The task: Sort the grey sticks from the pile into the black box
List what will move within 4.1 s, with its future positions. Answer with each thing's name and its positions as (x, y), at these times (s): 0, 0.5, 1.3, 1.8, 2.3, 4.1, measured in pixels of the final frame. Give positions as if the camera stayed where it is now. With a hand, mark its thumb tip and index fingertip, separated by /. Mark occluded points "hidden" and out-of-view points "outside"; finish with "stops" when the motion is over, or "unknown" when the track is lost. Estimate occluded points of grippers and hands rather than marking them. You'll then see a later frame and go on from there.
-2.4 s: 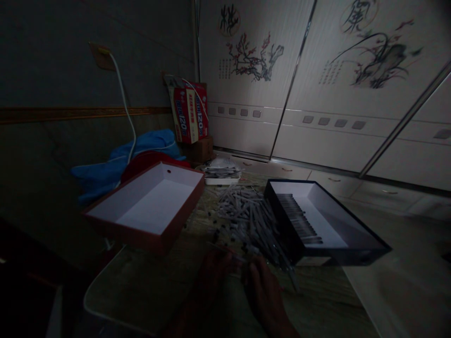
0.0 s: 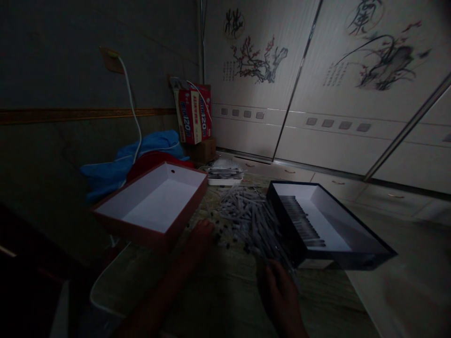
grey pen-like stick: (258, 254) (245, 257) (244, 262) (245, 265) (244, 266) (288, 235)
left hand: (211, 234)/(215, 235) (232, 247)/(231, 242) (232, 254)/(236, 246) (229, 251)/(230, 249) (228, 250)/(230, 249) (237, 248)/(239, 243)
right hand: (267, 268)/(262, 265) (259, 277)/(253, 274) (255, 279)/(251, 280) (256, 280)/(252, 278) (253, 281)/(249, 282) (303, 257)/(295, 252)

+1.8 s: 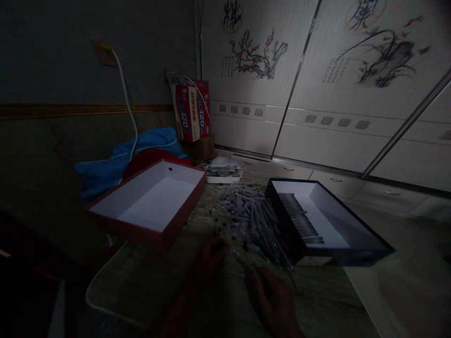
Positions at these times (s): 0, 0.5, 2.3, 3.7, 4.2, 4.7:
grey pen-like stick: (244, 263) (243, 264) (288, 233) (297, 201) (299, 203) (295, 200)
left hand: (228, 249)/(228, 247) (227, 248)/(229, 247) (236, 246)/(237, 241) (239, 247)/(240, 250) stops
right hand: (255, 278)/(251, 276) (252, 279)/(248, 280) (302, 254)/(294, 250) (296, 215)/(295, 210) (298, 214)/(299, 210) (293, 216)/(292, 212)

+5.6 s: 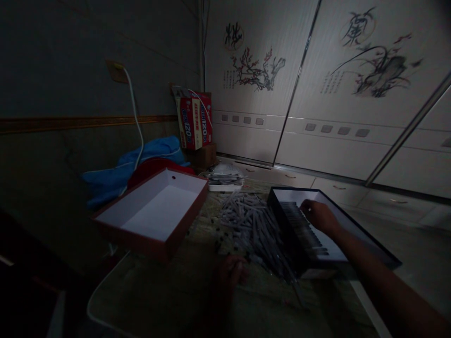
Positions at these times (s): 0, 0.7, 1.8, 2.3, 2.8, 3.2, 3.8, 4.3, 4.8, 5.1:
grey pen-like stick: hidden hidden hidden hidden hidden (254, 263) (242, 276) (240, 271) (245, 251) (226, 250)
left hand: (242, 262)/(245, 264) (201, 237)/(206, 225) (235, 266)/(235, 256) (235, 264)/(235, 261) (231, 260)/(230, 256) (221, 253)/(223, 252) (224, 254)/(224, 252) (232, 260)/(231, 256) (226, 258)/(225, 255) (215, 253)/(215, 247)
right hand: (301, 208)/(301, 211) (265, 281)/(263, 286) (275, 240)/(270, 237) (265, 216)/(266, 217) (265, 214)/(264, 215) (260, 281)/(255, 275) (252, 295)/(247, 286) (252, 285)/(250, 277) (262, 246)/(249, 245) (234, 257)/(228, 256)

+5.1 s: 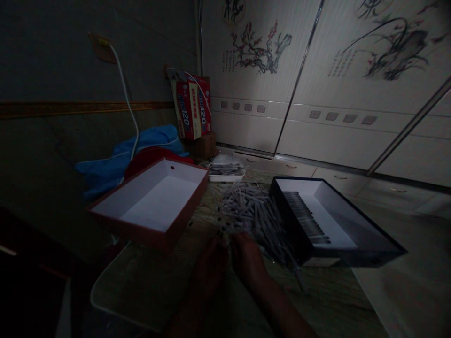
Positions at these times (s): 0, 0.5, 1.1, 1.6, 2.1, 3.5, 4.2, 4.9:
grey pen-like stick: (228, 239) (237, 245) (240, 256) (245, 247) (243, 251) (243, 253) (245, 254) (245, 256)
left hand: (217, 243)/(217, 237) (222, 243)/(221, 239) (223, 241)/(222, 238) (231, 245)/(227, 241) (232, 245)/(229, 243) (232, 247)/(229, 244) (234, 248)/(230, 245) (236, 249)/(232, 246)
right hand: (236, 246)/(230, 245) (246, 250)/(241, 246) (244, 269)/(241, 269) (255, 258)/(254, 254) (253, 257)/(252, 253) (255, 260)/(250, 264) (256, 259)/(251, 269) (256, 262)/(251, 273)

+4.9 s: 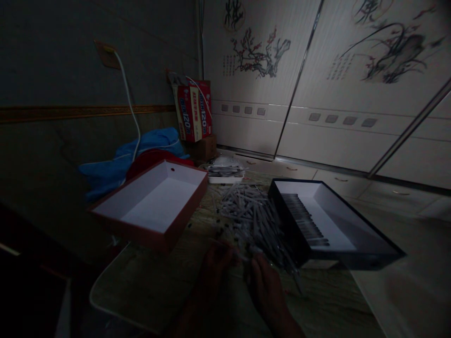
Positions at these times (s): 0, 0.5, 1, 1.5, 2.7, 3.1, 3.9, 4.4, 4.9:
grey pen-like stick: (243, 257) (243, 258) (246, 254) (264, 251) (242, 254) (242, 255) (241, 258) (242, 253) (314, 206)
left hand: (233, 251)/(230, 248) (234, 252)/(231, 249) (241, 270)/(241, 252) (242, 251)/(244, 241) (232, 241)/(231, 235) (237, 244)/(235, 243) (236, 241)/(238, 247) (235, 241)/(236, 244) (236, 239)/(237, 238)
right hand: (253, 264)/(249, 275) (255, 264)/(248, 275) (257, 265)/(249, 260) (270, 262)/(266, 261) (254, 275)/(251, 278) (252, 274)/(251, 277) (249, 266)/(248, 284) (251, 267)/(248, 257) (322, 214)/(321, 210)

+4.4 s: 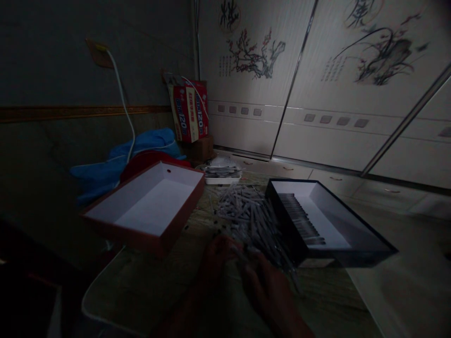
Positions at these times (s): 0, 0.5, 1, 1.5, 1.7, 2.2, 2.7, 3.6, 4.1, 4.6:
grey pen-like stick: (240, 254) (309, 206) (297, 204) hidden hidden hidden hidden hidden hidden hidden
grey pen-like stick: hidden hidden hidden hidden hidden hidden (264, 248) (247, 252) hidden hidden
left hand: (232, 242)/(233, 245) (234, 240)/(234, 240) (234, 240)/(234, 240) (231, 241)/(231, 242) (231, 242)/(231, 243) (232, 243)/(232, 244) (239, 252)/(240, 253) (243, 257)/(246, 253) (226, 238)/(229, 244) (225, 237)/(228, 244)
right hand: (249, 269)/(246, 259) (318, 213)/(316, 210) (298, 217)/(298, 211) (305, 201)/(306, 198) (294, 237)/(290, 233) (277, 255)/(276, 251) (280, 265)/(277, 256) (264, 264)/(262, 263) (266, 255)/(261, 251) (267, 253)/(261, 250)

